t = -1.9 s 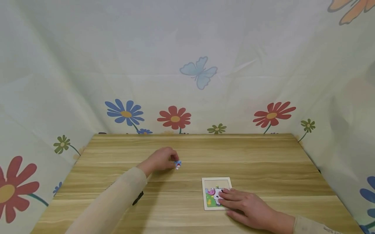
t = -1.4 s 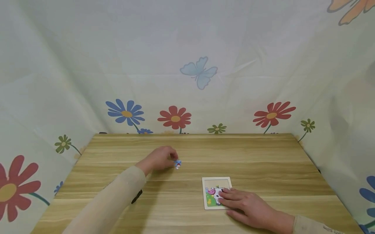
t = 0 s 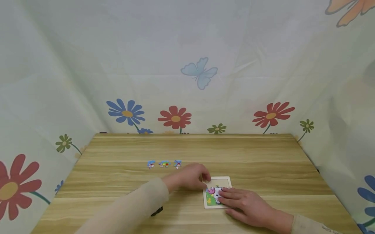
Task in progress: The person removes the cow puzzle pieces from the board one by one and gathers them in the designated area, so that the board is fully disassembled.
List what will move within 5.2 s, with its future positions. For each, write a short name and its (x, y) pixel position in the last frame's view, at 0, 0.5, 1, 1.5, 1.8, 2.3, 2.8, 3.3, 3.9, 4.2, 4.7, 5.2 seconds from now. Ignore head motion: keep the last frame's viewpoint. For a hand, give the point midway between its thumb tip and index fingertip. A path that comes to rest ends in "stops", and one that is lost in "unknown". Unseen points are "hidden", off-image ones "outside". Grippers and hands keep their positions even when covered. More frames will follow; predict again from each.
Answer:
pink cow snout puzzle piece: (211, 190) (212, 191) (212, 191) (212, 191) (212, 191) (212, 191) (200, 183) (169, 177) (150, 175) stops
left hand: (204, 183) (206, 186) (207, 187) (207, 187) (207, 186) (207, 187) (197, 178) (166, 173) (149, 171) (147, 172) (145, 176) (147, 176)

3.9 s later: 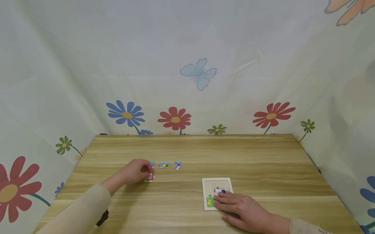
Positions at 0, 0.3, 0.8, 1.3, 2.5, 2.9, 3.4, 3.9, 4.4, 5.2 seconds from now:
left hand: (149, 173) (147, 173) (145, 177) (147, 178) (146, 177) (145, 177) (145, 177) (157, 167) (192, 170) (211, 184)

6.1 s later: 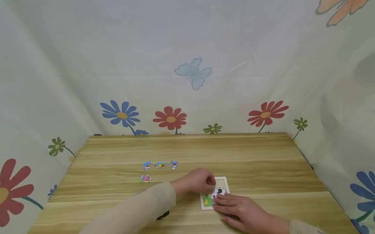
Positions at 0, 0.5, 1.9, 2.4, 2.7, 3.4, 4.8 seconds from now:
white cow body center puzzle piece: (215, 192) (215, 191) (211, 187) (193, 179) (176, 177) (159, 178) (159, 178)
left hand: (209, 186) (209, 184) (207, 177) (191, 170) (174, 168) (159, 169) (157, 176)

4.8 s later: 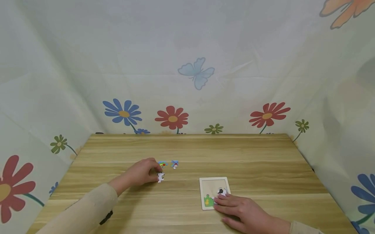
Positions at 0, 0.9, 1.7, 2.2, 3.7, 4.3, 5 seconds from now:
black-spotted cow rump puzzle piece: (222, 191) (222, 191) (222, 191) (222, 191) (223, 192) (223, 192) (213, 177)
left hand: (158, 174) (158, 174) (186, 170) (211, 179) (218, 187) (219, 186) (210, 173)

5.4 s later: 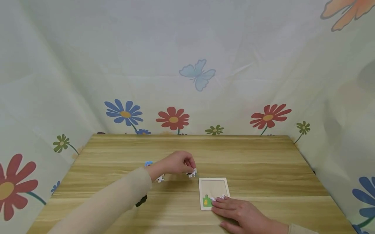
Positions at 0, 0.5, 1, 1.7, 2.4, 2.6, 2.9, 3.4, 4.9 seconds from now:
black-spotted cow rump puzzle piece: (192, 173) (174, 176) stops
left hand: (190, 169) (173, 170) (171, 172) (169, 176) (170, 176) (170, 176) (169, 175) (173, 170) (202, 192)

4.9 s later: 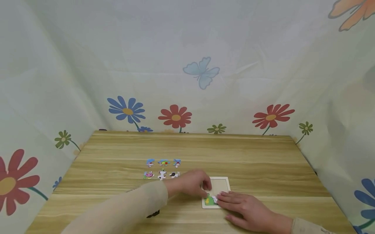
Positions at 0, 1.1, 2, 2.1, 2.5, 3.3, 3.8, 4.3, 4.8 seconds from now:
green grass corner puzzle piece: (209, 201) (209, 201) (209, 201) (209, 200) (209, 201) (189, 191) (165, 189) (147, 189) (146, 190)
left hand: (203, 191) (203, 193) (206, 193) (205, 194) (205, 194) (186, 185) (163, 182) (145, 183) (146, 183)

